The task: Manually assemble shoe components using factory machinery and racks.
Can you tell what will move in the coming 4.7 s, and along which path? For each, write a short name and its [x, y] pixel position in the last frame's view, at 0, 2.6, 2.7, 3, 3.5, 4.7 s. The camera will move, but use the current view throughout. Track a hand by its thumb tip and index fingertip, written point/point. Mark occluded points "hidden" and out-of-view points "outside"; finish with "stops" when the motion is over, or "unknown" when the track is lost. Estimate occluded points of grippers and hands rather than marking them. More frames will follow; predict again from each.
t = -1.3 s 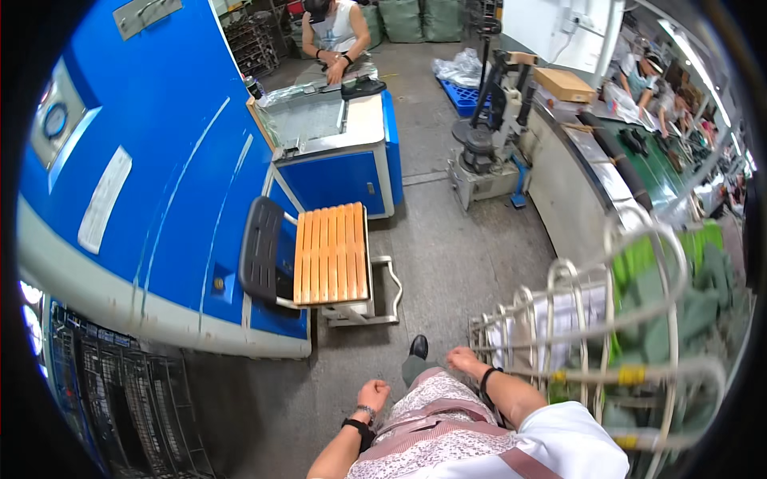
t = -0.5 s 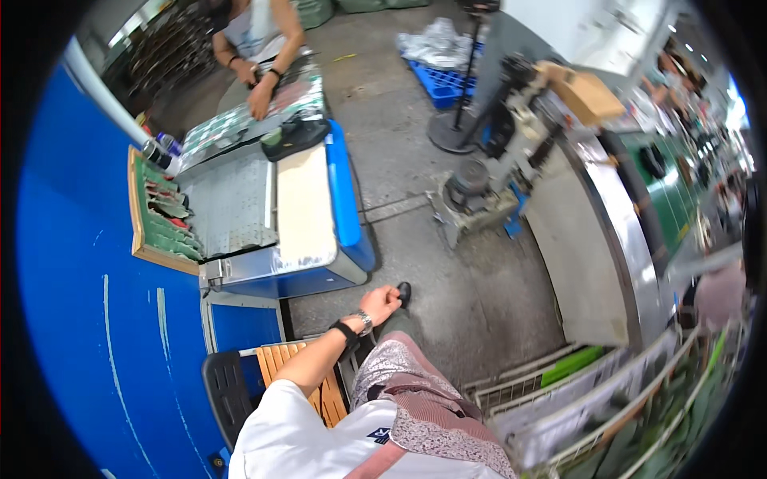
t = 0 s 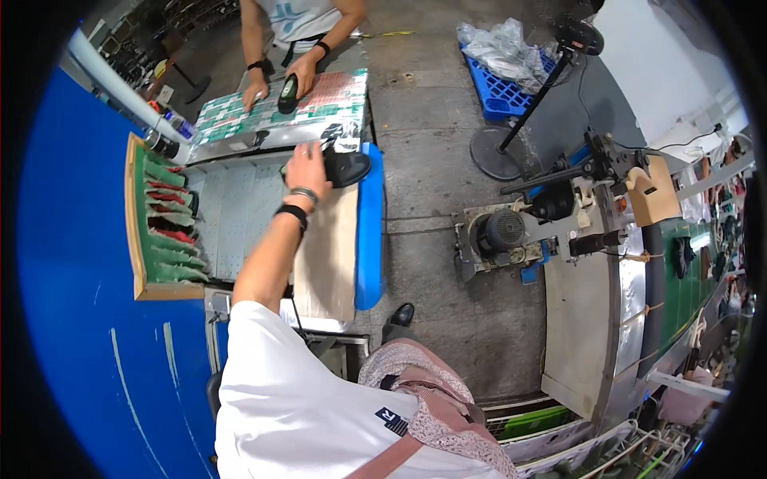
black shoe: [336, 169] [629, 265] [628, 265] [605, 316] [623, 288] [642, 299]
black shoe: [289, 92] [289, 92] [289, 92] [289, 92] [289, 92] [333, 181]
green shoe last: [288, 171] hidden hidden [625, 255] [646, 307] [637, 335]
green shoe last: hidden [288, 186] [288, 186] [288, 186] hidden [282, 203]
left hand: [326, 179]/[316, 143] [624, 256]/[620, 264] [626, 259]/[618, 266] [613, 317]/[592, 300] [623, 289]/[617, 269] [321, 201]/[310, 180]
right hand: [467, 410]/[464, 413] [635, 264]/[648, 245] [637, 270]/[646, 252] [634, 247]/[611, 250] [655, 300]/[640, 298] [595, 355]/[601, 347]

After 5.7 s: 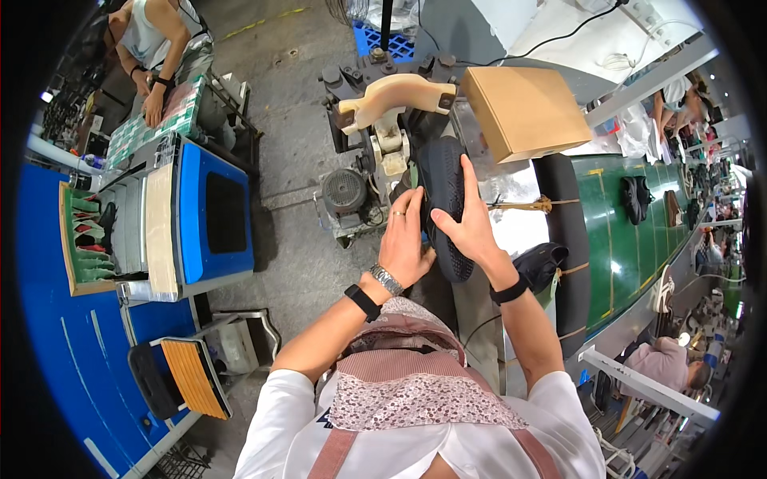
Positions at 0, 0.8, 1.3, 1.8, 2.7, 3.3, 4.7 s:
black shoe: [539, 263] [539, 263] [539, 263] [539, 263] [539, 263] [511, 247] [612, 369]
black shoe: [445, 204] [436, 208] [443, 211] [388, 293] [584, 295] [549, 268] [599, 368]
green shoe last: [535, 309] [535, 309] [535, 309] [535, 309] [535, 309] [543, 290] [382, 421]
green shoe last: [413, 180] hidden hidden [394, 204] [556, 307] [548, 311] [391, 436]
left hand: [428, 248]/[423, 189] [418, 191]/[451, 185] [419, 188]/[455, 184] [364, 270]/[382, 274] [554, 284]/[561, 266] [510, 259]/[501, 243] [408, 440]/[380, 428]
right hand: [438, 216]/[474, 159] [429, 230]/[452, 164] [429, 229]/[467, 171] [412, 194]/[396, 196] [530, 315]/[555, 304] [539, 291]/[546, 292] [379, 453]/[383, 448]

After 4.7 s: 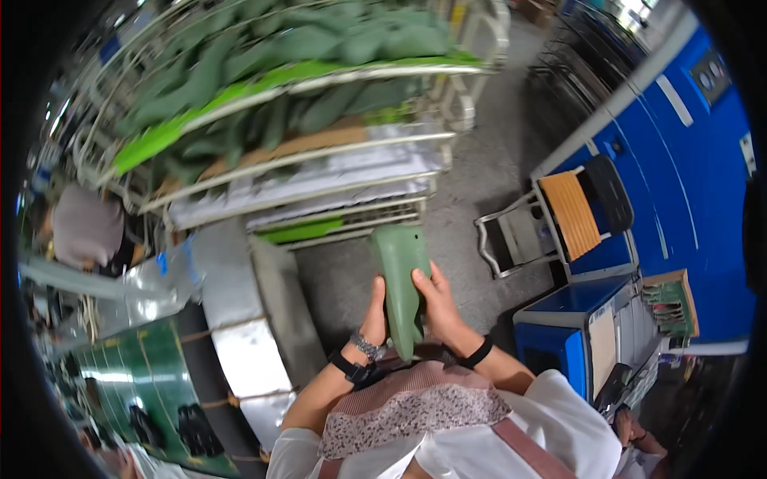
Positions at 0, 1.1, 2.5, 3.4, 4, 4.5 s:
green shoe last: [417, 321] [526, 113] [437, 23] [395, 40] [377, 69] hidden
green shoe last: [399, 281] [504, 94] [449, 18] [392, 14] [365, 60] hidden
left hand: [378, 275]/[406, 272] [515, 98]/[506, 98] [408, 31]/[425, 36] [410, 36]/[401, 39] [378, 63]/[375, 68] [396, 109]/[399, 117]
right hand: [417, 270]/[407, 259] [513, 85]/[510, 84] [445, 9]/[426, 12] [390, 14]/[371, 19] [369, 55]/[358, 74] [399, 114]/[396, 130]

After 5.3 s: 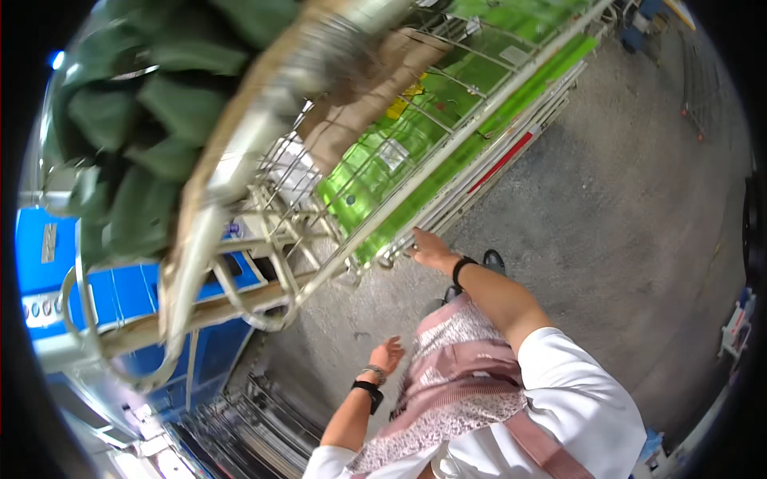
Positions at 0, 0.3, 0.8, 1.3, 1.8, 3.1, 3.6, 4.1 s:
black shoe: hidden hidden [153, 132] [153, 132] [153, 132] [167, 134] [177, 108] outside
black shoe: hidden hidden hidden [118, 165] [118, 165] [162, 109] outside outside
green shoe last: hidden hidden hidden hidden [137, 133] [162, 107] outside outside
left hand: [403, 350]/[397, 336] [387, 379]/[384, 376] [350, 362]/[350, 355] [276, 292]/[279, 287] [200, 183]/[201, 182] [169, 149]/[165, 142] [177, 118]/[173, 125] [219, 1]/outside
right hand: [406, 245]/[412, 234] [450, 315]/[454, 307] [349, 317]/[355, 306] [270, 229]/[278, 228] [208, 127]/[213, 127] [172, 111]/[174, 104] outside outside

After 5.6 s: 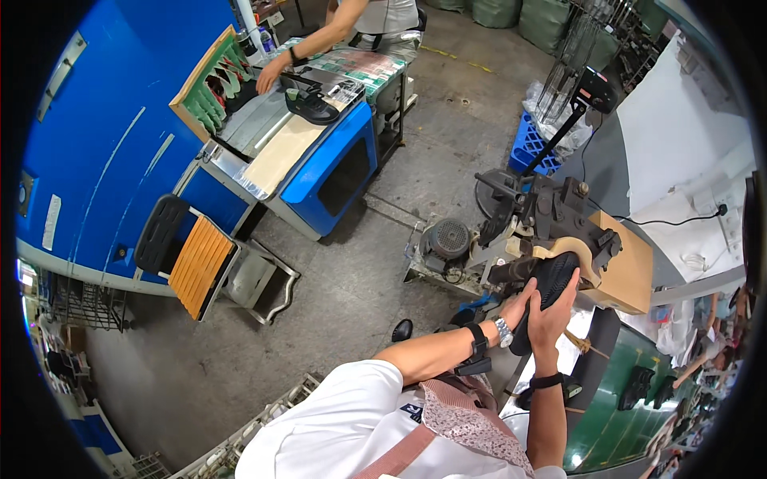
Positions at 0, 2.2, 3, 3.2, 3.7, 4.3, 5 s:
black shoe: [545, 293] [567, 354] [567, 354] [567, 354] [567, 354] [567, 354] [563, 368]
black shoe: [554, 393] [578, 322] [551, 290] [550, 291] [517, 324] [550, 374] [583, 385]
green shoe last: [572, 390] [553, 290] [544, 280] [541, 277] [535, 271] [580, 407] [527, 435]
left hand: [529, 277]/[536, 294] [539, 300]/[545, 313] [518, 275]/[539, 294] [528, 266]/[549, 279] [488, 298]/[502, 312] [526, 357]/[536, 342] [570, 361]/[569, 352]
right hand: [541, 291]/[580, 268] [566, 313]/[594, 297] [534, 279]/[576, 256] [533, 282]/[577, 262] [544, 308]/[545, 300] [561, 412]/[585, 417] [525, 411]/[541, 415]

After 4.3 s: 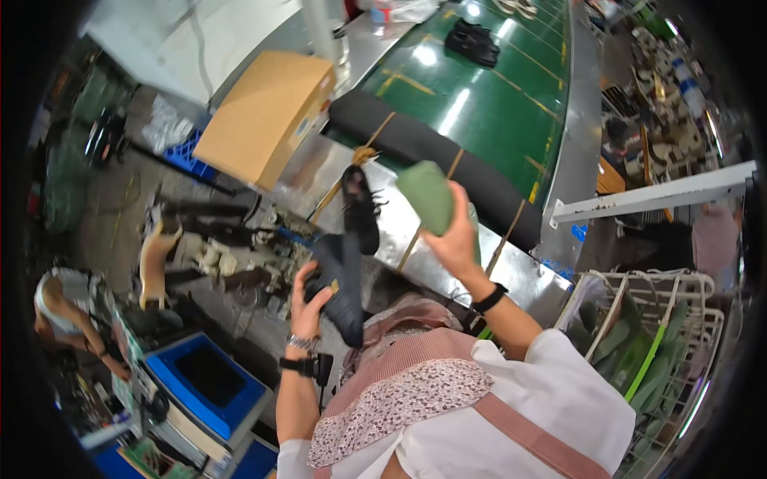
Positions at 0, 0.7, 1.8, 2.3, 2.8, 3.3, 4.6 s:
black shoe: [360, 210] [371, 212] [492, 175] hidden hidden hidden hidden
black shoe: [339, 285] [402, 182] [461, 189] hidden hidden hidden hidden
green shoe last: [472, 239] [444, 236] [424, 361] [400, 353] [408, 416] [414, 461] [508, 454]
green shoe last: [429, 199] [467, 246] [421, 372] outside outside outside [509, 440]
left hand: [331, 288]/[319, 266] [376, 183]/[368, 178] [422, 355]/[419, 346] [387, 332]/[402, 320] [382, 415]/[385, 406] [393, 456]/[396, 451] [501, 452]/[490, 450]
right hand: [425, 232]/[449, 188] [430, 250]/[442, 227] [408, 376]/[406, 371] outside outside outside [506, 445]/[506, 434]

